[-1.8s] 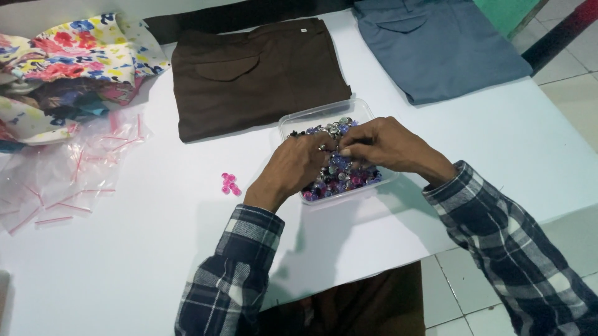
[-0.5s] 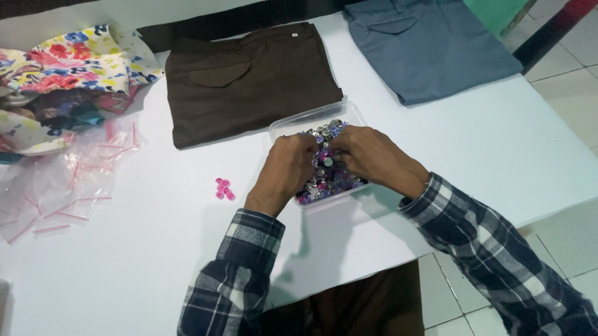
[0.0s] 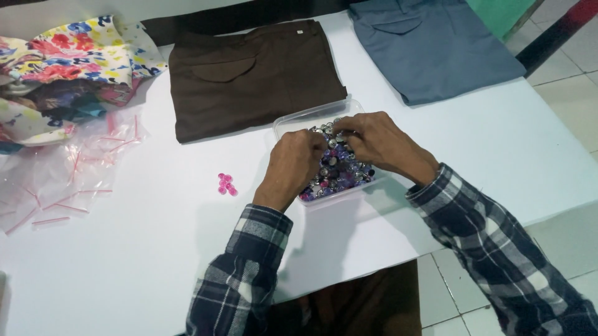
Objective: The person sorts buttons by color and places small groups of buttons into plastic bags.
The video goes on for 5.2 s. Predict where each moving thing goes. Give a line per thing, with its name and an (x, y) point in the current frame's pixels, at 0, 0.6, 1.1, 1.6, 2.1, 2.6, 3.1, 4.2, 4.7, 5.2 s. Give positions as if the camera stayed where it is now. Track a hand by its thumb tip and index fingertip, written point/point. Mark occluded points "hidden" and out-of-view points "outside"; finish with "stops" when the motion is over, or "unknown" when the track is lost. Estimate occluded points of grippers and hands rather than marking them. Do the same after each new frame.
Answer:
pink button: hidden hidden hidden (342, 137) (339, 137) (318, 179) (223, 216) (225, 203) stops
left hand: (315, 152)/(326, 150) (323, 150)/(330, 151) (330, 145)/(340, 140) (336, 138)/(339, 131) (336, 137)/(340, 130) (317, 186)/(315, 169) (214, 219)/(214, 214) (223, 208)/(215, 197) (198, 221)/(191, 207) (77, 223)/(76, 221)
right hand: (347, 136)/(335, 130) (354, 144)/(342, 142) (350, 139)/(341, 132) (351, 138)/(343, 127) (345, 142)/(337, 130) (322, 187)/(318, 171) (228, 214)/(228, 206) (232, 204)/(232, 194) (221, 214)/(224, 204) (98, 225)/(81, 208)

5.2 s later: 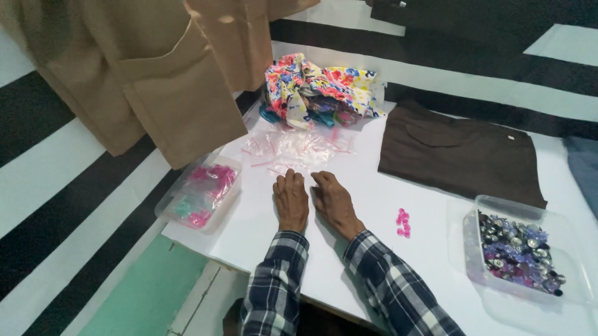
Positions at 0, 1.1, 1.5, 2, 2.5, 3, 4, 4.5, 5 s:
small clear zip bag: (304, 165) (346, 192) (401, 222) (408, 207) (403, 207) (395, 203) stops
left hand: (300, 181)/(300, 180) (338, 181)/(335, 179) (402, 223)/(399, 215) (414, 214)/(403, 215) (423, 220)/(416, 210) (410, 214)/(414, 210) (395, 218)/(393, 216) (398, 220)/(397, 219) (399, 216)/(403, 207)
right hand: (315, 190)/(313, 174) (359, 191)/(357, 187) (427, 209)/(423, 209) (424, 222)/(434, 210) (428, 219)/(422, 218) (410, 229)/(419, 204) (406, 236)/(413, 208) (409, 235)/(418, 211) (415, 218)/(417, 205)

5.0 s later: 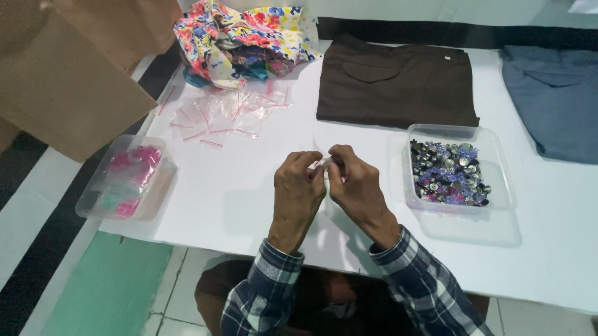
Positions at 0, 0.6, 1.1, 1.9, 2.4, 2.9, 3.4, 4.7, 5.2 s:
small clear zip bag: (321, 157) (315, 146) (320, 151) (308, 159) (306, 158) (312, 161) (326, 158) (324, 161) (329, 159)
left hand: (318, 166)/(320, 156) (304, 156)/(315, 143) (315, 154)/(322, 140) (299, 144)/(306, 139) (297, 144)/(302, 136) (301, 150)/(307, 139) (315, 149)/(316, 140) (327, 132)/(318, 142) (330, 133)/(324, 145)
right hand: (332, 165)/(330, 152) (329, 167)/(310, 155) (326, 162)/(321, 158) (340, 179)/(340, 169) (346, 171)/(346, 161) (345, 167)/(346, 162) (333, 147)/(332, 137) (350, 159)/(334, 161) (337, 148)/(332, 135)

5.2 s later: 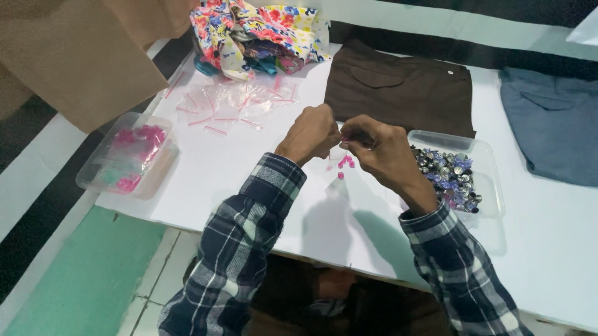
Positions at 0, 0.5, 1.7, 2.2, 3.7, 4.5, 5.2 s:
small clear zip bag: (334, 158) (333, 160) (321, 159) (317, 157) (318, 158) (327, 162) (330, 165)
pink button: (341, 175) (341, 175) (343, 150) hidden hidden hidden hidden
pink button: (350, 160) (350, 160) (350, 160) (350, 160) hidden (340, 147) hidden
left hand: (337, 133)/(329, 144) (345, 130)/(335, 143) (320, 138)/(316, 145) (312, 133)/(310, 144) (311, 138)/(312, 149) (328, 139)/(323, 151) (334, 139)/(327, 153)
right hand: (344, 147)/(340, 133) (340, 150)/(336, 143) (344, 154)/(342, 144) (351, 144)/(347, 136) (346, 163)/(340, 152) (342, 149)/(338, 140) (334, 151)/(327, 144)

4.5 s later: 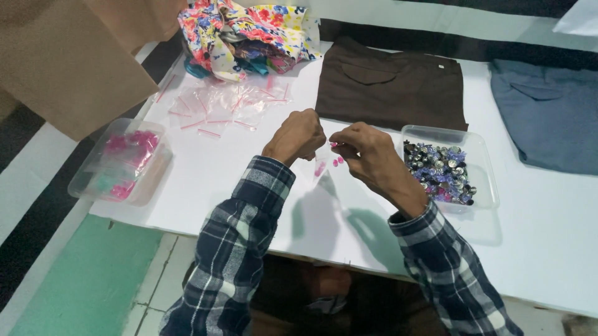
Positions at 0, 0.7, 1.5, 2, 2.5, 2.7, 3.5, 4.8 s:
pink button: (340, 160) (340, 160) (339, 160) (343, 144) (335, 143) hidden hidden hidden
pink button: (335, 163) (335, 163) (335, 163) (335, 163) (335, 163) (331, 163) (327, 139) hidden
left hand: (321, 137)/(317, 149) (327, 137)/(321, 152) (308, 139)/(311, 146) (308, 138)/(309, 148) (313, 137)/(312, 147) (308, 140)/(307, 149) (316, 143)/(317, 147) (326, 156)/(331, 150)
right hand: (336, 147)/(331, 137) (328, 149)/(321, 142) (345, 160)/(337, 153) (345, 148)/(343, 140) (340, 146)/(334, 140) (335, 167)/(329, 161) (333, 150)/(328, 138) (331, 151)/(329, 150)

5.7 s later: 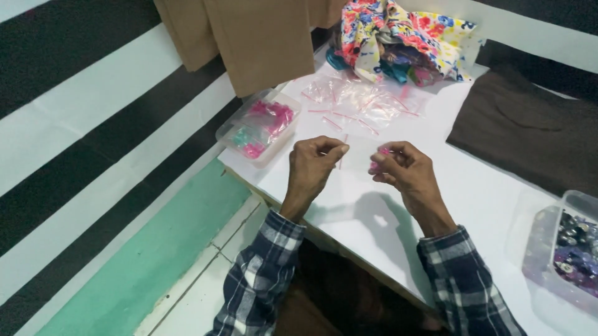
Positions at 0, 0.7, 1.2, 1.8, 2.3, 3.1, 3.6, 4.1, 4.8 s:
small clear zip bag: (364, 157) (258, 124) (257, 127) (258, 127) (306, 116) hidden hidden hidden hidden
left hand: (346, 151)/(345, 147) (256, 131)/(254, 121) (253, 137)/(253, 130) (253, 138)/(253, 127) (349, 140)/(344, 125) (558, 244)/(562, 249) (572, 232)/(575, 237) (591, 250)/outside outside
right hand: (374, 155)/(380, 148) (275, 138)/(269, 126) (266, 145)/(261, 132) (268, 147)/(262, 129) (402, 139)/(405, 126) outside outside outside outside

